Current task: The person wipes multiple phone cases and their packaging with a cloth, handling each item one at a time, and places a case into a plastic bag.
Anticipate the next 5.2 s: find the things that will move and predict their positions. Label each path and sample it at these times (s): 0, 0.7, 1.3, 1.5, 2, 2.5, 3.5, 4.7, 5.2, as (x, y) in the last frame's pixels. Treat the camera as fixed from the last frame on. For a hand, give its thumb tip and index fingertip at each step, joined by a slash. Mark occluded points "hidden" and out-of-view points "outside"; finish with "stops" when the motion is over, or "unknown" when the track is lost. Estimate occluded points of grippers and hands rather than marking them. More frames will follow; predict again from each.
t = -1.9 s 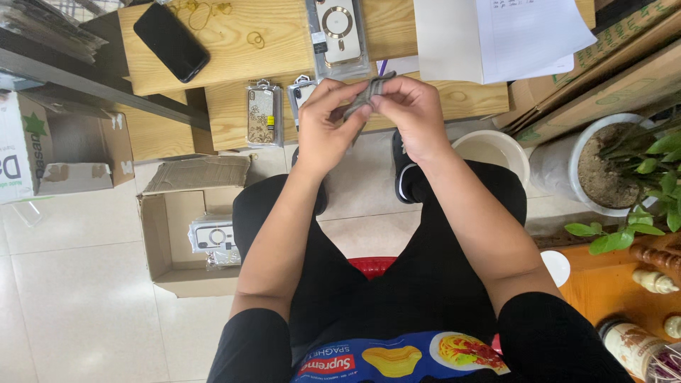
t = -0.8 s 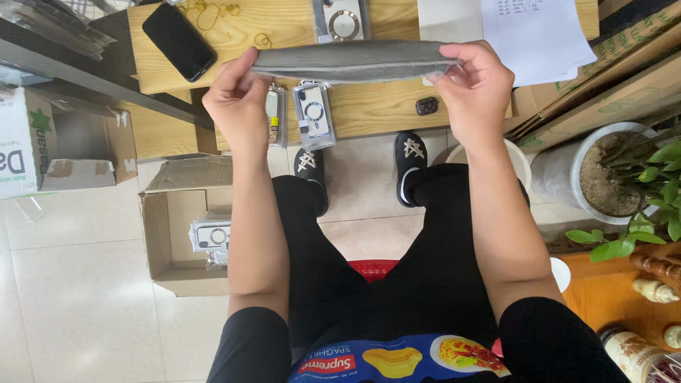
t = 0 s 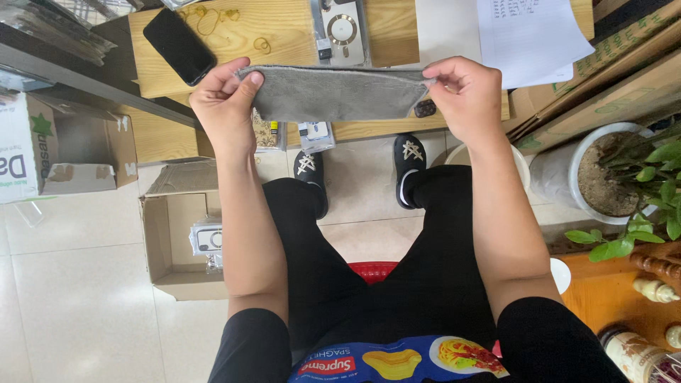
gray cleaning cloth: (338, 93) (350, 84) (345, 91) (344, 93) (363, 97) (366, 106) (339, 125) (354, 142) (362, 84)
left hand: (260, 78)/(248, 67) (272, 86)/(267, 83) (264, 91)/(236, 66) (261, 88)/(247, 74) (316, 89)/(306, 92) (370, 108)/(361, 99) (337, 126)/(334, 107) (348, 132)/(348, 138) (397, 147)/(392, 119)
right hand: (427, 84)/(425, 80) (448, 83)/(435, 70) (438, 87)/(448, 54) (434, 89)/(444, 57) (411, 85)/(423, 69) (366, 113)/(385, 74) (362, 131)/(371, 108) (378, 145)/(379, 128) (388, 91)/(363, 93)

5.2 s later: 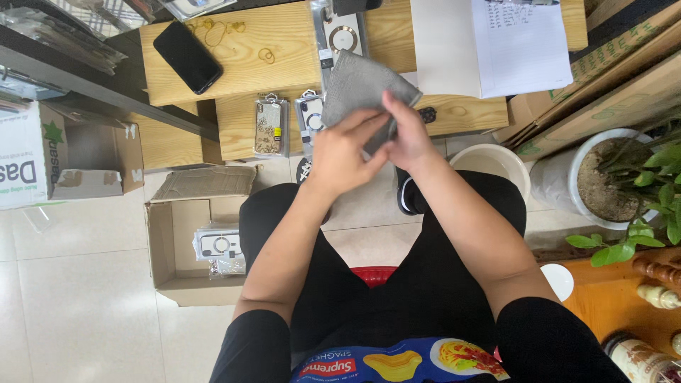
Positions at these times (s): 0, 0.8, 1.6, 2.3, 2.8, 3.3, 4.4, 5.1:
gray cleaning cloth: (362, 90) (374, 114) (402, 84) (406, 88) (426, 88) (417, 95) (358, 128) (397, 128)
packaged blue-trimmed phone case: (311, 117) hidden (312, 119) (357, 123) (376, 95) (368, 117) (346, 105) (341, 122)
left hand: (396, 150)/(391, 124) (338, 97)/(327, 121) (336, 153)/(301, 130) (395, 188)/(318, 138) (333, 108)/(372, 90) (347, 150)/(369, 94) (313, 119)/(361, 105) (362, 164)/(327, 95)
right hand: (386, 97)/(363, 100) (409, 94)/(384, 88) (436, 76)/(411, 62) (413, 94)/(409, 78) (408, 99)/(417, 62) (422, 139)/(429, 85) (340, 195)/(315, 153) (436, 119)/(399, 108)

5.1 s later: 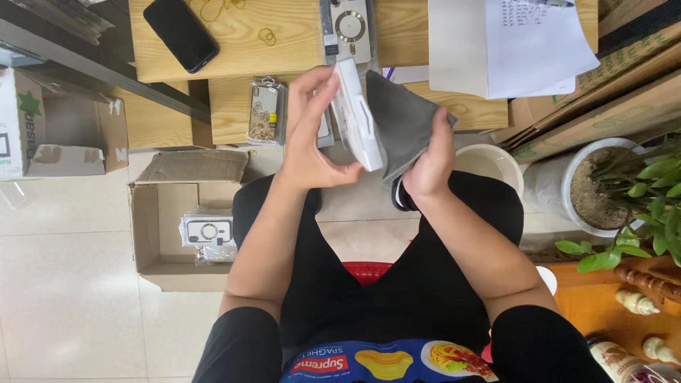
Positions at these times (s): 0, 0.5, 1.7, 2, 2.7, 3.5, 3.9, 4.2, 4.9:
gray cleaning cloth: (404, 122) (418, 110) (414, 111) (388, 144) (388, 99) (372, 150) (380, 85) (386, 80) (354, 165)
packaged blue-trimmed phone case: (356, 115) (369, 141) (391, 127) (350, 90) (363, 159) (299, 88) (364, 147) (357, 131) (272, 78)
left hand: (369, 158)/(339, 83) (380, 196)/(362, 106) (394, 181)/(387, 88) (366, 141)/(336, 59) (343, 124)/(375, 103) (254, 68)/(318, 47) (341, 107)/(382, 100) (322, 110)/(363, 100) (219, 73)/(273, 33)
right hand: (446, 116)/(407, 101) (467, 104)/(431, 85) (423, 142)/(411, 73) (400, 174)/(373, 119) (366, 171)/(352, 108) (413, 143)/(408, 132) (365, 146)/(346, 92) (376, 129)/(372, 81) (365, 165)/(339, 147)

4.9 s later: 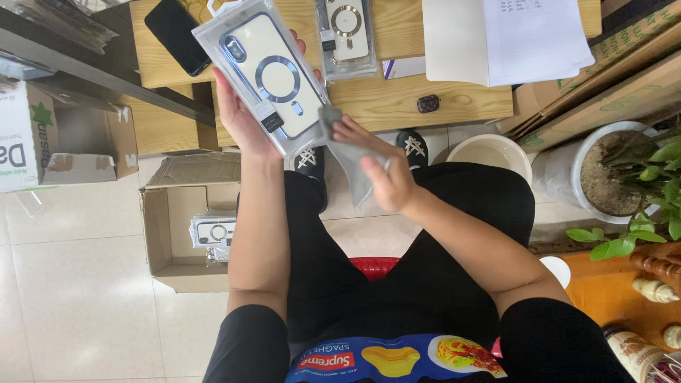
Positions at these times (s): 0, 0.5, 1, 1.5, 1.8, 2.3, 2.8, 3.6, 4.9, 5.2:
gray cleaning cloth: (353, 160) (442, 102) (438, 128) (433, 125) (425, 135) (411, 139) (400, 141) (396, 120) (381, 128) (405, 119)
packaged blue-trimmed phone case: (268, 77) (387, 130) (384, 139) (378, 139) (363, 114) (352, 104) (341, 96) (365, 107) (325, 94) (323, 89)
left hand: (216, 74)/(267, 33) (396, 180)/(386, 97) (393, 173)/(377, 108) (386, 165)/(376, 112) (379, 145)/(352, 83) (367, 131)/(332, 75) (357, 126)/(317, 68) (378, 141)/(346, 74) (347, 100)/(317, 79) (346, 106)/(308, 68)
right hand: (364, 159)/(338, 143) (499, 124)/(449, 69) (493, 134)/(421, 90) (477, 134)/(416, 86) (473, 133)/(413, 91) (447, 145)/(394, 102) (416, 159)/(382, 123) (412, 145)/(378, 97) (385, 155)/(365, 116) (445, 109)/(410, 98)

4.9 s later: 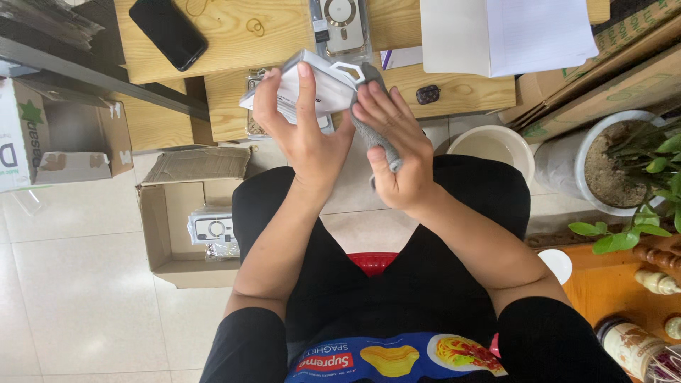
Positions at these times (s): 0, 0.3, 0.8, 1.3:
gray cleaning cloth: (372, 126) (399, 113) (384, 118) (387, 117)
left hand: (338, 94)/(303, 73) (338, 100)/(294, 62) (346, 104)/(328, 70) (345, 103)/(337, 72)
right hand: (376, 154)/(356, 113) (440, 103)/(404, 91) (393, 124)/(373, 91) (402, 115)/(378, 79)

